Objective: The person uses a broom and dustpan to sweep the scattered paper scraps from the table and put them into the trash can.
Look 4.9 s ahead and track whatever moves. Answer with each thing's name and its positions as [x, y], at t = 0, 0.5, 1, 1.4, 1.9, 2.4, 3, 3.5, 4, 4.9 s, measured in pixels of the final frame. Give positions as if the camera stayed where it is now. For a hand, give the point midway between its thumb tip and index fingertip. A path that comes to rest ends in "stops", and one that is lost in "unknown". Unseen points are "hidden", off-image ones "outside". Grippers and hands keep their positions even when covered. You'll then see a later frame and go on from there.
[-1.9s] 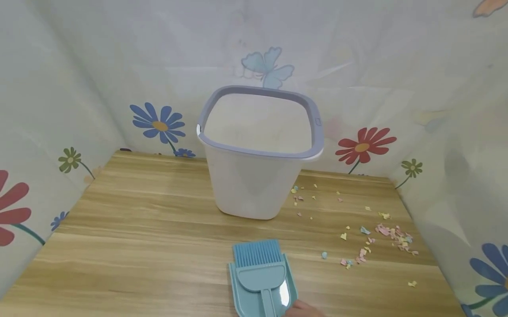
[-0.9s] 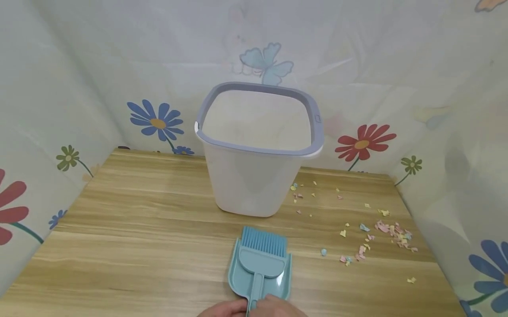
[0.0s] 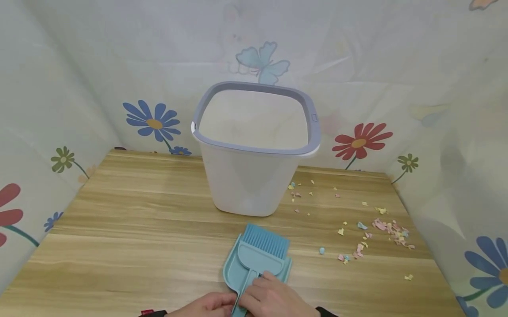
small teal hand brush: [260, 258] [261, 256] [266, 259] [267, 260] [268, 253] [283, 226] [314, 206] [309, 192] [305, 228] [335, 233]
teal plastic dustpan: [256, 269] [254, 267] [252, 267] [250, 268] [248, 266] [249, 262] [248, 255] [245, 251] stops
left hand: [247, 303] [243, 298] [242, 298] [240, 299] [234, 290] [227, 269] [227, 255] [223, 250] stops
right hand: [245, 309] [248, 300] [245, 296] [251, 286] [251, 273] [287, 223] [321, 201] [318, 194] [319, 232] [339, 224]

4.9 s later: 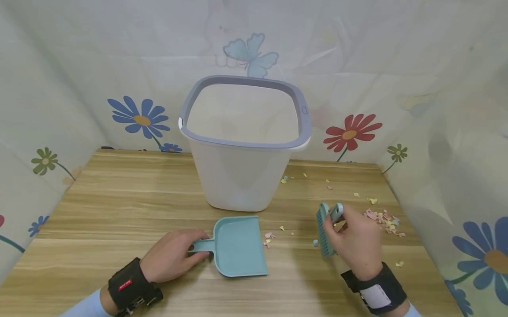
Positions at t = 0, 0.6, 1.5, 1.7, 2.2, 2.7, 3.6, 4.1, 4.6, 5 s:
small teal hand brush: [327, 225] [283, 233] [271, 233] [269, 231] [281, 225] [285, 224] [274, 228] [279, 230] [287, 228] [279, 233]
bunch of pastel paper scraps: [271, 236] [267, 239] [262, 240] [246, 247] [246, 250] [245, 253] [245, 250] [247, 252] [244, 250] [241, 246]
right hand: [331, 216] [292, 217] [276, 219] [279, 213] [291, 209] [296, 207] [285, 210] [290, 210] [296, 209] [283, 219]

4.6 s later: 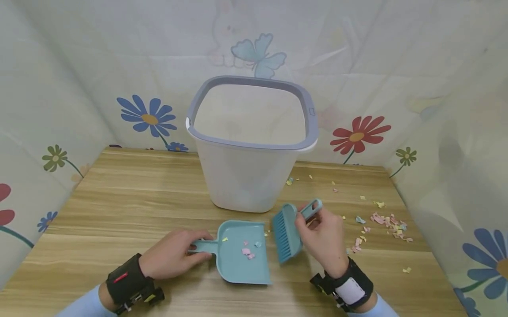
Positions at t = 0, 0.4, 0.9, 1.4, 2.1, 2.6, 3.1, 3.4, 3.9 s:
small teal hand brush: [292, 230] [284, 234] [285, 235] [285, 235] [300, 231] [324, 231] stops
teal plastic dustpan: [240, 252] [238, 248] [237, 248] [239, 256] [235, 250] [237, 243] [228, 212] [219, 151] [229, 100]
bunch of pastel paper scraps: [248, 251] [245, 247] [245, 247] [248, 254] [244, 248] [246, 241] [243, 209] [235, 151] [242, 103]
left hand: [220, 247] [217, 243] [217, 244] [217, 249] [215, 245] [212, 237] [186, 206] [173, 153] [196, 108]
right hand: [302, 211] [288, 220] [293, 216] [294, 215] [310, 212] [335, 213] stops

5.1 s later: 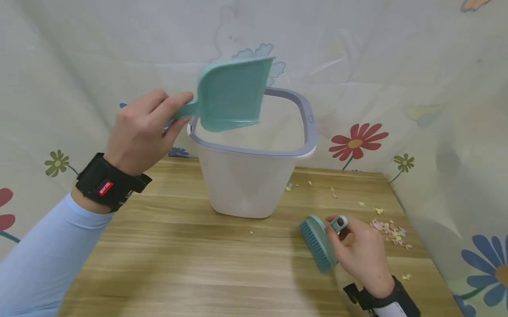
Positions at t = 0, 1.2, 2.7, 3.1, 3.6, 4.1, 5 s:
small teal hand brush: [322, 240] [344, 183] [294, 237] [270, 234] [300, 235] [355, 233] [298, 230]
teal plastic dustpan: [229, 95] [186, 240] [194, 257] [200, 258] [212, 255] [227, 255] [239, 252]
left hand: [196, 110] [154, 241] [173, 253] [179, 252] [193, 249] [207, 250] [218, 249]
right hand: [330, 222] [350, 169] [310, 250] [291, 243] [326, 242] [366, 216] [309, 209]

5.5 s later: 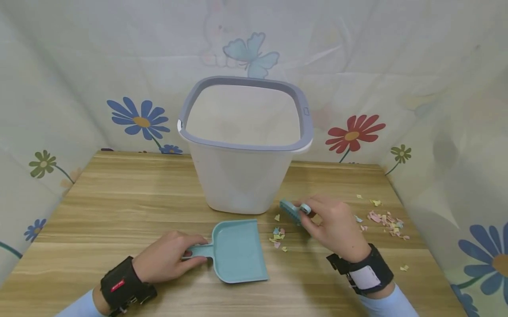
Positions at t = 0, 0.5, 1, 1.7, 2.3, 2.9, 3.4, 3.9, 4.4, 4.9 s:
small teal hand brush: [293, 210] [300, 223] [294, 228] [293, 230] [274, 235] [284, 237] [276, 234] [284, 234] [299, 238] [311, 240]
teal plastic dustpan: [237, 251] [237, 251] [238, 251] [239, 251] [237, 251] [233, 251] [234, 251] [232, 252] [233, 251] [238, 233]
bunch of pastel paper scraps: [278, 236] [277, 236] [277, 236] [234, 257] [233, 256] [229, 258] [229, 257] [227, 258] [226, 257] [230, 241]
left hand: [215, 250] [215, 251] [216, 251] [216, 251] [215, 250] [212, 251] [212, 251] [210, 249] [208, 246] [197, 226]
right hand: [301, 208] [309, 207] [305, 208] [306, 208] [291, 212] [293, 217] [292, 212] [298, 210] [312, 215] [323, 218]

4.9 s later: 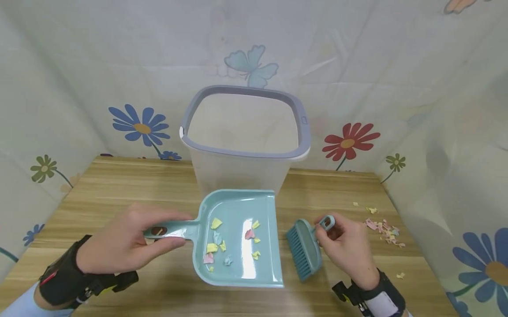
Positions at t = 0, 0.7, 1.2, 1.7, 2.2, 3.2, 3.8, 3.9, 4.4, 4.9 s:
small teal hand brush: [308, 246] [307, 243] [307, 242] [308, 242] [307, 242] [307, 242] [308, 243] [308, 242] [330, 218] [363, 187]
teal plastic dustpan: [236, 237] [228, 114] [231, 91] [234, 104] [211, 76] [236, 229] [236, 254] stops
bunch of pastel paper scraps: [228, 245] [220, 144] [221, 119] hidden hidden hidden hidden hidden hidden hidden
left hand: [196, 230] [189, 132] [200, 108] [205, 114] [180, 107] [197, 229] [214, 246] [214, 248] [214, 249] [214, 253]
right hand: [319, 223] [318, 221] [318, 221] [319, 221] [319, 221] [320, 221] [320, 221] [320, 220] [344, 201] [369, 185]

